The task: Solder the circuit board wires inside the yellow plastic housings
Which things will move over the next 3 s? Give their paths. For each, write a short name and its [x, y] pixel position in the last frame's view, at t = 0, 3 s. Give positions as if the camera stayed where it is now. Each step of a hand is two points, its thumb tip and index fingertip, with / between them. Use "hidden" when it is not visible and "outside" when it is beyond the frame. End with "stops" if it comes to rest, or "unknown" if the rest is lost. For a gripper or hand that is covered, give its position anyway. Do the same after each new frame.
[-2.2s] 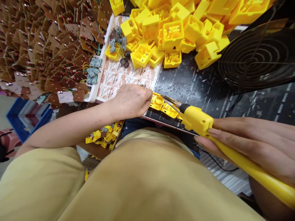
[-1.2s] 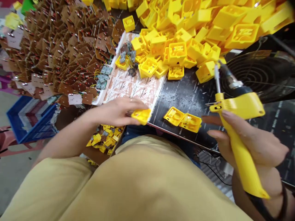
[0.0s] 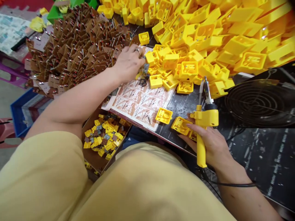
yellow soldering gun: [205, 118] [219, 143]
yellow plastic housing: [164, 115] [170, 122]
left hand: [138, 69]/[140, 66] [160, 114]/[159, 116]
right hand: [182, 134]/[187, 126] [216, 156]/[243, 145]

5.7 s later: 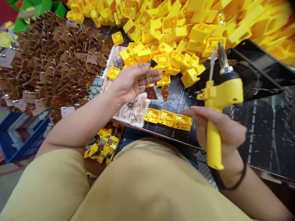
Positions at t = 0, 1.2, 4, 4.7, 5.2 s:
yellow soldering gun: hidden [202, 89] hidden [184, 135] [203, 133]
yellow plastic housing: [167, 118] [167, 118] [159, 117] stops
left hand: [150, 64]/[153, 71] [168, 91]/[168, 94] [149, 114]/[149, 118] [152, 110]/[151, 112] [152, 109]/[151, 112]

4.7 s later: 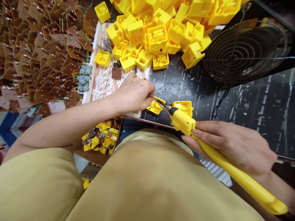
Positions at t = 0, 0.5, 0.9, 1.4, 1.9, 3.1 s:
yellow soldering gun: [184, 122] [205, 119] [194, 103] [183, 87] [194, 86] [190, 121]
yellow plastic housing: [156, 106] [156, 105] [156, 105] [140, 100] [140, 100] hidden
yellow plastic housing: [183, 108] [183, 108] [183, 108] [162, 105] [165, 103] [158, 103]
left hand: [148, 97]/[148, 101] [148, 97]/[147, 100] [157, 106]/[161, 93] [129, 82]/[130, 76] [130, 76]/[133, 72] [147, 97]/[149, 98]
right hand: [186, 136]/[192, 138] [206, 137]/[210, 134] unknown

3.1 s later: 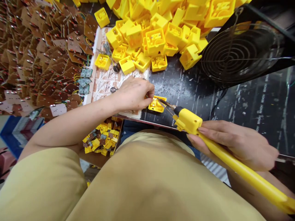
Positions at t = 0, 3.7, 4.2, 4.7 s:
yellow soldering gun: [189, 122] hidden [247, 99] [217, 84]
yellow plastic housing: [158, 104] [125, 110] hidden hidden
yellow plastic housing: [142, 63] [142, 63] [145, 63] [157, 95]
left hand: [147, 98]/[148, 99] [114, 127]/[118, 116] [150, 71]/[142, 55] [156, 93]/[155, 86]

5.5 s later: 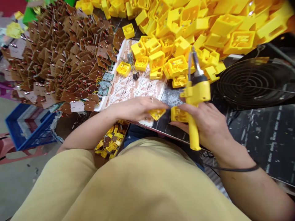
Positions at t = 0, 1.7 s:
yellow soldering gun: [196, 93] [202, 99]
yellow plastic housing: [179, 114] [189, 119]
yellow plastic housing: [157, 113] [173, 113]
left hand: [151, 112]/[168, 108] [151, 111]/[148, 111]
right hand: [172, 118]/[176, 107] [178, 126]/[182, 110]

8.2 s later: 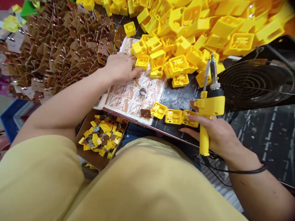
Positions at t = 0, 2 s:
yellow plastic housing: [174, 117] [168, 114]
left hand: [139, 70]/[133, 71] [162, 106]/[160, 108]

